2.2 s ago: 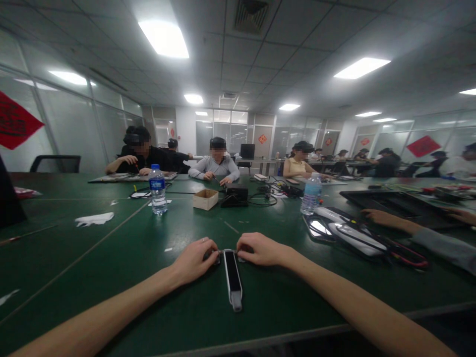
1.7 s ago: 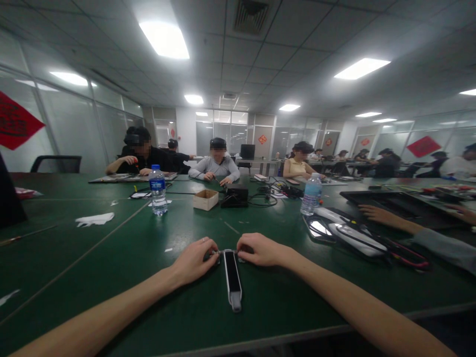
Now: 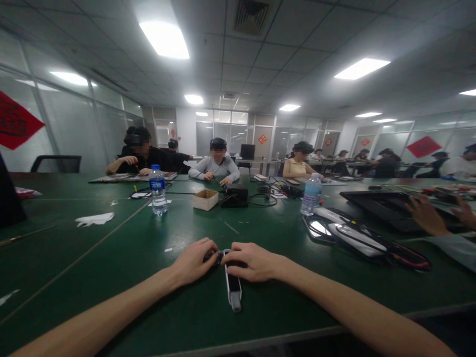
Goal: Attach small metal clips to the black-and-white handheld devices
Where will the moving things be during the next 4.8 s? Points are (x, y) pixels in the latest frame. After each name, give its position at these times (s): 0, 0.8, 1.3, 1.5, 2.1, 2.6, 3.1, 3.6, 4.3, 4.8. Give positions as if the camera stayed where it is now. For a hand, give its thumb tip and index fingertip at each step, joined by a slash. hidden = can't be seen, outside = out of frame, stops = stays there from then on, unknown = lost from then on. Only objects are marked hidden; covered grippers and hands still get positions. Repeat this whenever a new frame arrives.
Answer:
black-and-white handheld device: (233, 281) (282, 229) (282, 226) hidden hidden hidden hidden hidden hidden hidden
right hand: (228, 273)/(222, 266) (280, 224)/(273, 218) (282, 221)/(274, 215) (278, 215)/(274, 214) stops

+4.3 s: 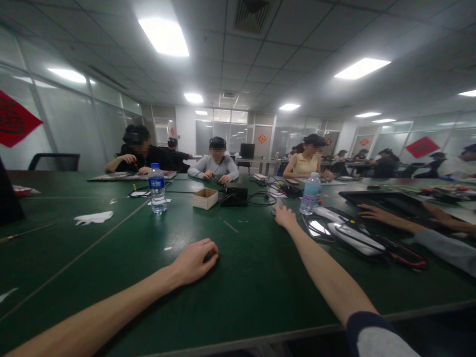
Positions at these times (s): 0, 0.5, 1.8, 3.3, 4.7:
right hand: (276, 215)/(275, 209) (276, 215)/(275, 209) (275, 215)/(274, 209) (276, 211)/(287, 208) (283, 211)/(286, 211)

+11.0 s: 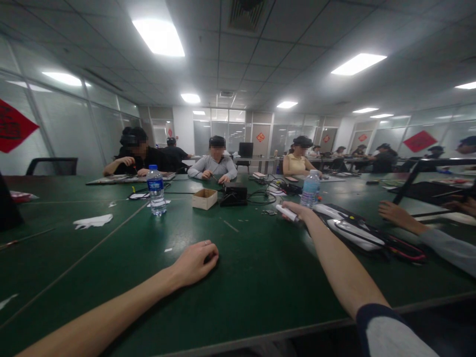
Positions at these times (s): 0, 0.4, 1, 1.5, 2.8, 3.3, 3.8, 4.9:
black-and-white handheld device: (287, 212) (285, 212) (287, 212) (279, 224) (243, 263) (242, 265) (238, 261) (246, 264)
left hand: (217, 257)/(217, 260) (217, 257)/(216, 261) (217, 258)/(217, 261) (216, 258)/(216, 261) (227, 281)/(240, 253) (226, 284)/(240, 258) (222, 278)/(236, 252) (226, 273)/(235, 253)
right hand: (280, 207)/(281, 210) (279, 208)/(280, 211) (281, 215)/(282, 208) (270, 225)/(273, 219) (253, 211)/(254, 207) (246, 229)/(243, 223) (248, 212)/(248, 210) (267, 230)/(268, 233)

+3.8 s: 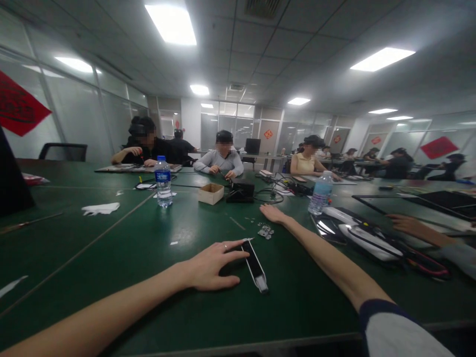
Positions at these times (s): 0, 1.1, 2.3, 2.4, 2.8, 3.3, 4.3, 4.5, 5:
black-and-white handheld device: (254, 265) (262, 269) (262, 269) (262, 269) (263, 269) (259, 272) stops
right hand: (260, 210)/(259, 208) (281, 232)/(282, 235) (263, 241)/(259, 244) (263, 242)/(258, 244) (259, 245)/(255, 246) (266, 230)/(262, 233) (281, 230)/(280, 230) (281, 232)/(280, 233) (282, 235)/(283, 237)

